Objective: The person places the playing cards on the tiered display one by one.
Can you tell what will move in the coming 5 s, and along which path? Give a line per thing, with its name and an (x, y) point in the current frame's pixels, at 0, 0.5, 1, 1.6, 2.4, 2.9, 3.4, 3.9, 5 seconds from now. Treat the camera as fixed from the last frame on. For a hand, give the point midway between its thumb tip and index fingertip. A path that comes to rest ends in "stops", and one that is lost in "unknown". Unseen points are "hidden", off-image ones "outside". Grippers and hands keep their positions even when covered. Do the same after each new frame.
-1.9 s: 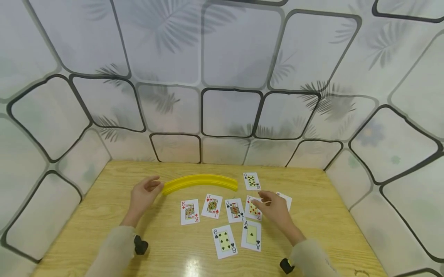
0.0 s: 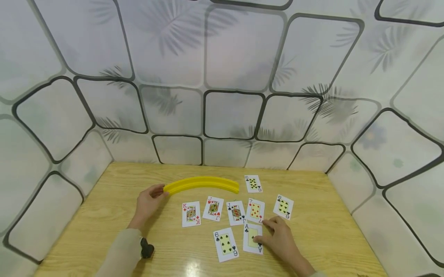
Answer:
ace of clubs playing card: (253, 238) (254, 237) (254, 241) (254, 240) (255, 239) (254, 232) (242, 215) (226, 202) (200, 189)
right hand: (257, 231) (258, 232) (256, 235) (257, 236) (258, 235) (260, 222) (248, 206) (232, 195) (205, 181)

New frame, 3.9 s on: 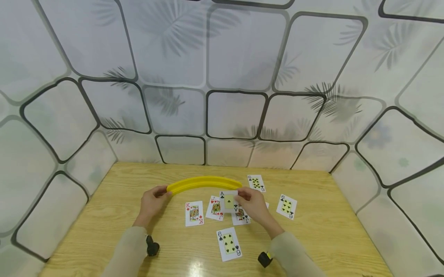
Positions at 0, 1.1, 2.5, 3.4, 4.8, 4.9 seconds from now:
ace of clubs playing card: (229, 202) (203, 188) (182, 178) (176, 179) stops
right hand: (235, 195) (208, 181) (187, 172) (180, 172) stops

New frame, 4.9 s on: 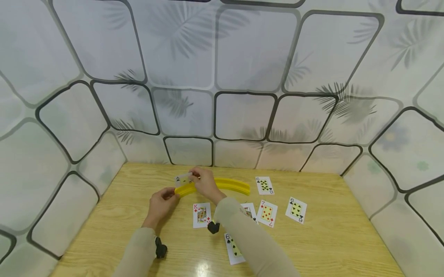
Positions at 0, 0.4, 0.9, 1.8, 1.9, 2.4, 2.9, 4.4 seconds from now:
right hand: (189, 174) (189, 174) (195, 177) (202, 202) (202, 205) (205, 210) stops

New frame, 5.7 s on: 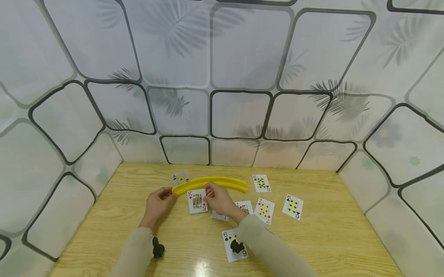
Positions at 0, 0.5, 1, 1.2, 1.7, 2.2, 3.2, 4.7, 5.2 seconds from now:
king of diamonds playing card: (198, 201) (196, 196) (193, 192) (192, 190) (189, 186) (185, 184) stops
right hand: (202, 194) (201, 189) (198, 186) (196, 184) (194, 181) (191, 179) (187, 180) (188, 180) (196, 179)

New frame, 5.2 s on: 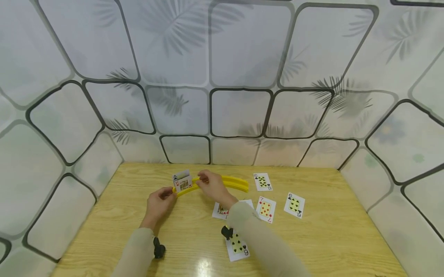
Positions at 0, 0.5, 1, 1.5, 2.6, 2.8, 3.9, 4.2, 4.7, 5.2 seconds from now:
jack of hearts playing card: (221, 210) (221, 210) (221, 210) (221, 210) (223, 207) (223, 207) (223, 207) (223, 205) (221, 201) (220, 199)
right hand: (197, 178) (208, 182) (218, 190) (225, 201) (228, 206) (228, 206) (228, 206) (227, 204) (225, 200) (227, 191)

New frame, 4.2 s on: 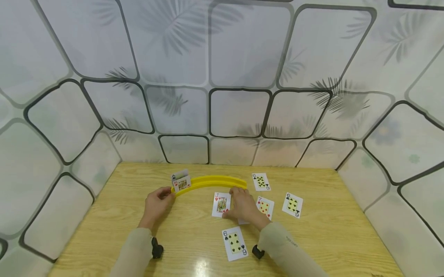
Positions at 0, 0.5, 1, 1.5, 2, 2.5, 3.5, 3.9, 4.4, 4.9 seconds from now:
jack of hearts playing card: (221, 205) (220, 201) (219, 199) (216, 190) (213, 183) (210, 180) (201, 170) stops
right hand: (225, 204) (224, 200) (225, 191) (222, 182) (219, 176) (215, 173) (207, 164) stops

